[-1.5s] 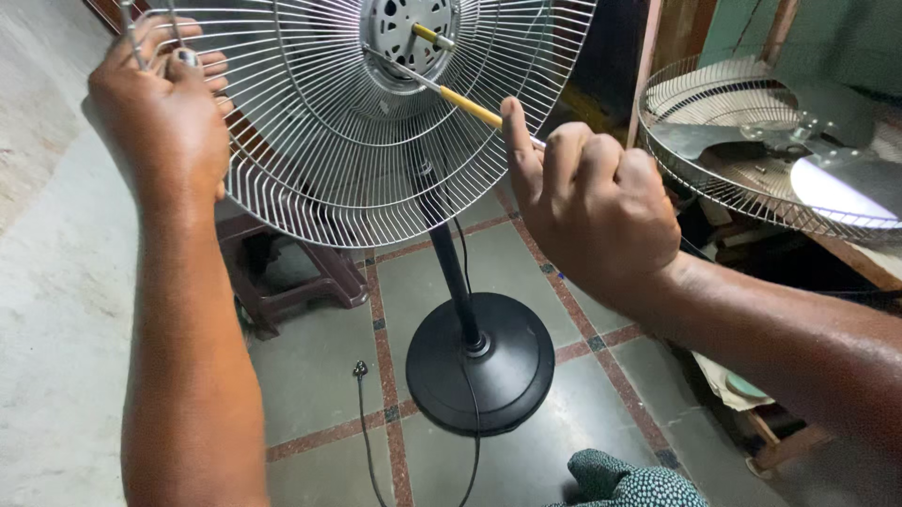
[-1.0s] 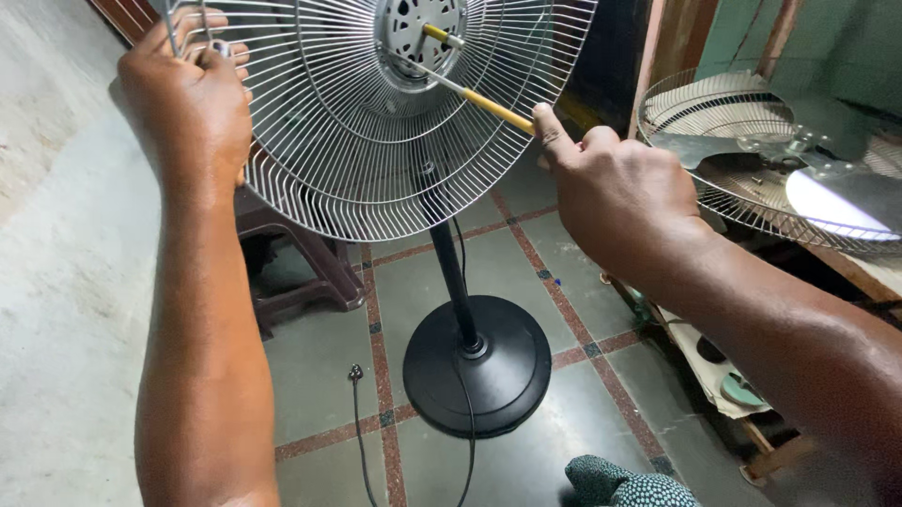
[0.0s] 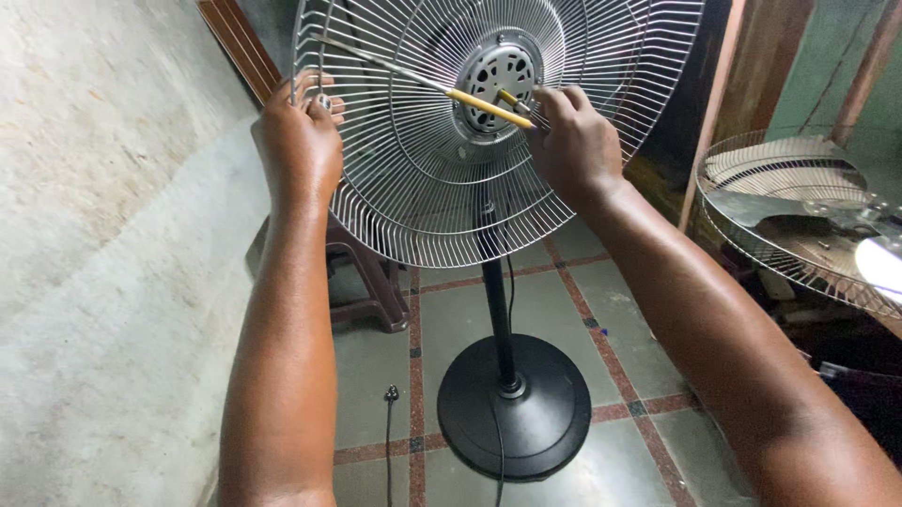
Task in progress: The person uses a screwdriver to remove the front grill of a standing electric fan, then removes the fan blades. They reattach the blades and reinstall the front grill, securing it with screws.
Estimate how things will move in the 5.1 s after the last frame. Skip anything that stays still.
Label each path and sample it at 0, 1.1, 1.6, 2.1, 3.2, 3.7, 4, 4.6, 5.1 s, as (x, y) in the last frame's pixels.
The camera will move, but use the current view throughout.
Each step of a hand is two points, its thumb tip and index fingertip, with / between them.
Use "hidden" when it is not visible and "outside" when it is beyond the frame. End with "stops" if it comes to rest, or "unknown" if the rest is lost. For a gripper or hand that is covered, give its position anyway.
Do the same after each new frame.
yellow-shafted screwdriver with red handle: (462, 97) (484, 105) (459, 93) (454, 127) (489, 147) (509, 123) (518, 149) (783, 188) outside
left hand: (314, 98)/(327, 78) (314, 102)/(322, 76) (311, 107)/(319, 83) (315, 99)/(311, 78) (329, 135)/(326, 127) (322, 145)/(318, 126) (328, 165)/(318, 151) (321, 201)/(282, 176) (661, 374)/(647, 341)
right hand: (525, 125)/(538, 91) (535, 123)/(538, 94) (519, 97)/(538, 114) (514, 109)/(520, 101) (537, 143)/(545, 155) (550, 104)/(564, 130) (564, 150)/(575, 156) (825, 222)/(796, 221) outside

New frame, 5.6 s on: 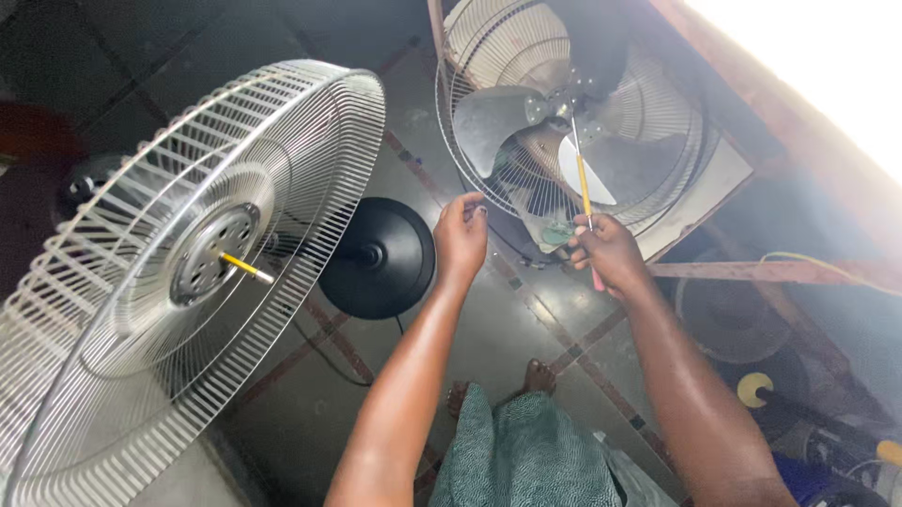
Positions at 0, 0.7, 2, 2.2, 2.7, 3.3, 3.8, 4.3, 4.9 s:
yellow-shafted screwdriver with red handle: (584, 190) (592, 192) (614, 174) (611, 184) (582, 180) (502, 194) (437, 216) (482, 235) (478, 269)
three-blade metal fan propeller: (561, 107) (559, 109) (537, 97) (508, 99) (494, 132) (439, 239) (398, 328) (423, 343) (419, 335)
left hand: (480, 213)/(479, 196) (498, 163)/(482, 170) (461, 181)/(479, 176) (428, 200)/(446, 192) (410, 241)/(425, 223) (356, 340)/(374, 318) (432, 428)/(426, 412) (428, 438)/(428, 418) (450, 476)/(441, 432)
right hand: (581, 231)/(577, 222) (589, 232)/(583, 224) (597, 228)/(598, 218) (589, 222)/(589, 223) (573, 224)/(571, 218) (501, 241)/(501, 223) (452, 264)/(440, 267) (477, 298)/(483, 275) (484, 338)/(472, 310)

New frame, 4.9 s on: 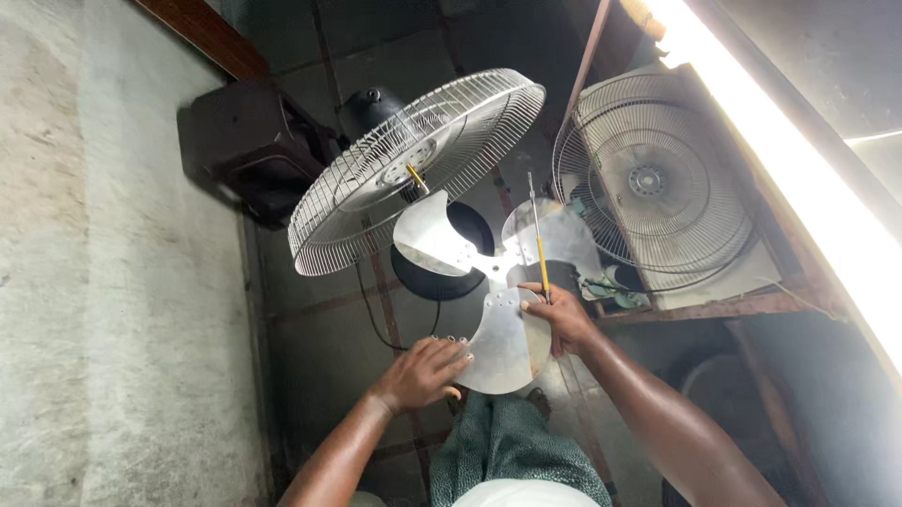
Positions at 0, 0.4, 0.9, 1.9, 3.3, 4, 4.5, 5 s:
yellow-shafted screwdriver with red handle: (541, 256) (525, 254) (514, 248) (538, 241) (457, 203) (461, 203) (453, 199) (455, 199)
three-blade metal fan propeller: (496, 268) (488, 281) (480, 277) (430, 251) (405, 201) stops
left hand: (462, 393)/(468, 358) (427, 320)/(438, 299) (462, 292)/(473, 272) (425, 253)/(425, 245) (402, 204)/(402, 197) stops
right hand: (526, 306)/(521, 288) (516, 304)/(509, 291) (509, 296)/(502, 287) (512, 262)/(506, 259) (414, 218)/(419, 210) (414, 211)/(419, 206) (405, 205)/(411, 201) (407, 205)/(411, 201)

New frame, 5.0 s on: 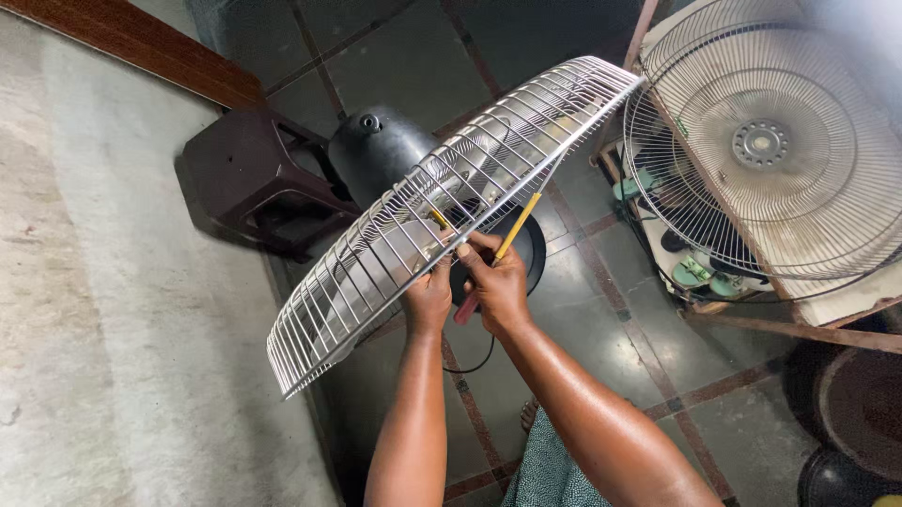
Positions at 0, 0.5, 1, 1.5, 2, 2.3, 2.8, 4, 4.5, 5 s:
yellow-shafted screwdriver with red handle: (519, 225) (519, 220) (515, 221) (521, 220) (505, 228) (500, 229) (524, 237) (549, 257) (491, 265) (485, 222)
left hand: (449, 248)/(447, 234) (452, 245)/(448, 235) (454, 245)/(451, 245) (466, 256)/(452, 252) (459, 243)/(452, 232) (455, 242)/(451, 235) (463, 244)/(451, 246) (451, 231)/(456, 227) (455, 230)/(461, 224) (463, 230)/(464, 224)
right hand: (461, 246)/(462, 237) (471, 244)/(465, 235) (475, 250)/(470, 227) (479, 255)/(474, 229) (472, 264)/(465, 232) (469, 263)/(462, 232) (488, 263)/(479, 235) (504, 246)/(503, 225) (508, 206)/(504, 200) (501, 183)/(523, 104)

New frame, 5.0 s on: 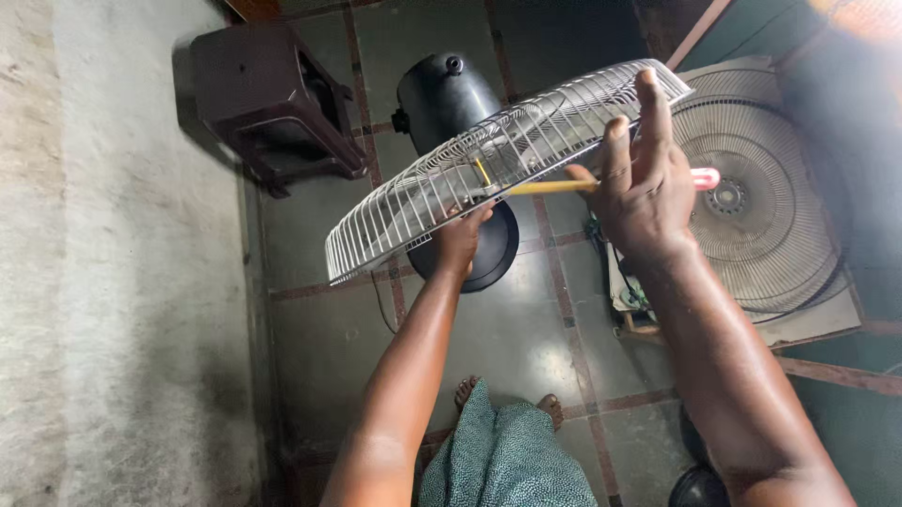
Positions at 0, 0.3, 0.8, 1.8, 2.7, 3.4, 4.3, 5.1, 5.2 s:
yellow-shafted screwdriver with red handle: (550, 187) (546, 180) (547, 174) (540, 199) (560, 213) (597, 250) (621, 236) (594, 231) (589, 236)
three-blade metal fan propeller: (486, 194) (486, 196) (487, 195) (488, 198) (499, 179) stops
left hand: (487, 204)/(487, 199) (486, 206)/(488, 202) (487, 205)/(488, 202) (485, 200)/(483, 196) (490, 239)/(486, 228) (590, 244)/(607, 236) (612, 227)/(621, 225) (584, 227)/(592, 225) (578, 230)/(587, 228)
right hand: (575, 158)/(631, 93) (609, 133)/(643, 91) (600, 137)/(638, 92) (574, 167)/(597, 131) (605, 196)/(597, 136) (625, 266)/(671, 211) (688, 235)/(699, 227) (673, 219)/(676, 219) (673, 208)/(678, 209)

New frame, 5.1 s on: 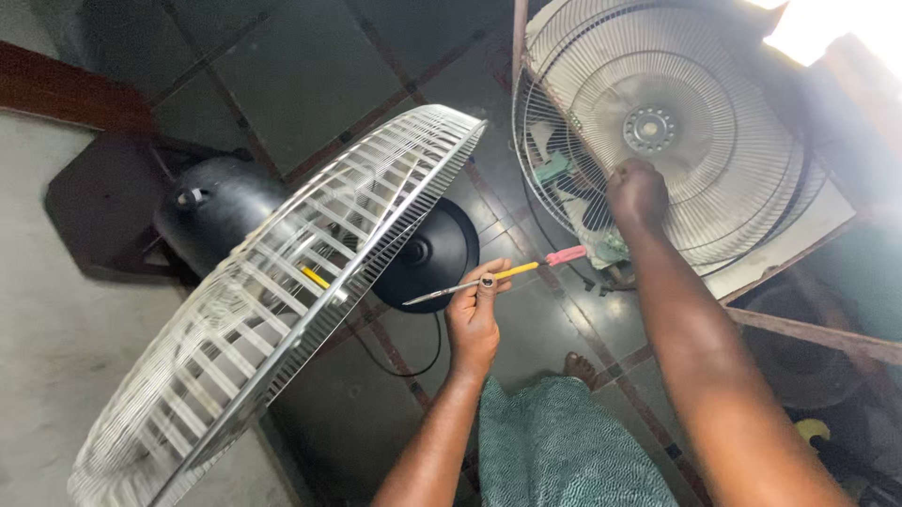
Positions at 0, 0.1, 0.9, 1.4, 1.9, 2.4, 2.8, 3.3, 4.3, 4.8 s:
yellow-shafted screwdriver with red handle: (505, 273) (498, 285) (411, 301) (419, 288) (414, 296) (409, 304) (401, 318) (389, 321) (363, 326) hidden
three-blade metal fan propeller: (333, 293) (333, 293) (333, 293) (349, 302) (350, 302) (337, 314) (319, 335) (313, 344) (320, 328) (302, 341)
left hand: (489, 277)/(502, 263) (481, 287)/(494, 273) (395, 300)/(408, 291) (408, 286)/(410, 279) (410, 294)/(412, 283) (398, 306)/(401, 291) (387, 313)/(384, 292) (383, 319)/(381, 301) (387, 321)/(387, 300) (377, 323)/(368, 296)
right hand: (615, 175)/(619, 174) (605, 171)/(612, 168) (386, 315)/(377, 300) (381, 301)/(369, 287) (378, 301)/(367, 284) (367, 302)/(367, 295) (358, 303)/(367, 292) (358, 296)/(381, 284) (357, 295)/(371, 286) (360, 310)/(357, 295)

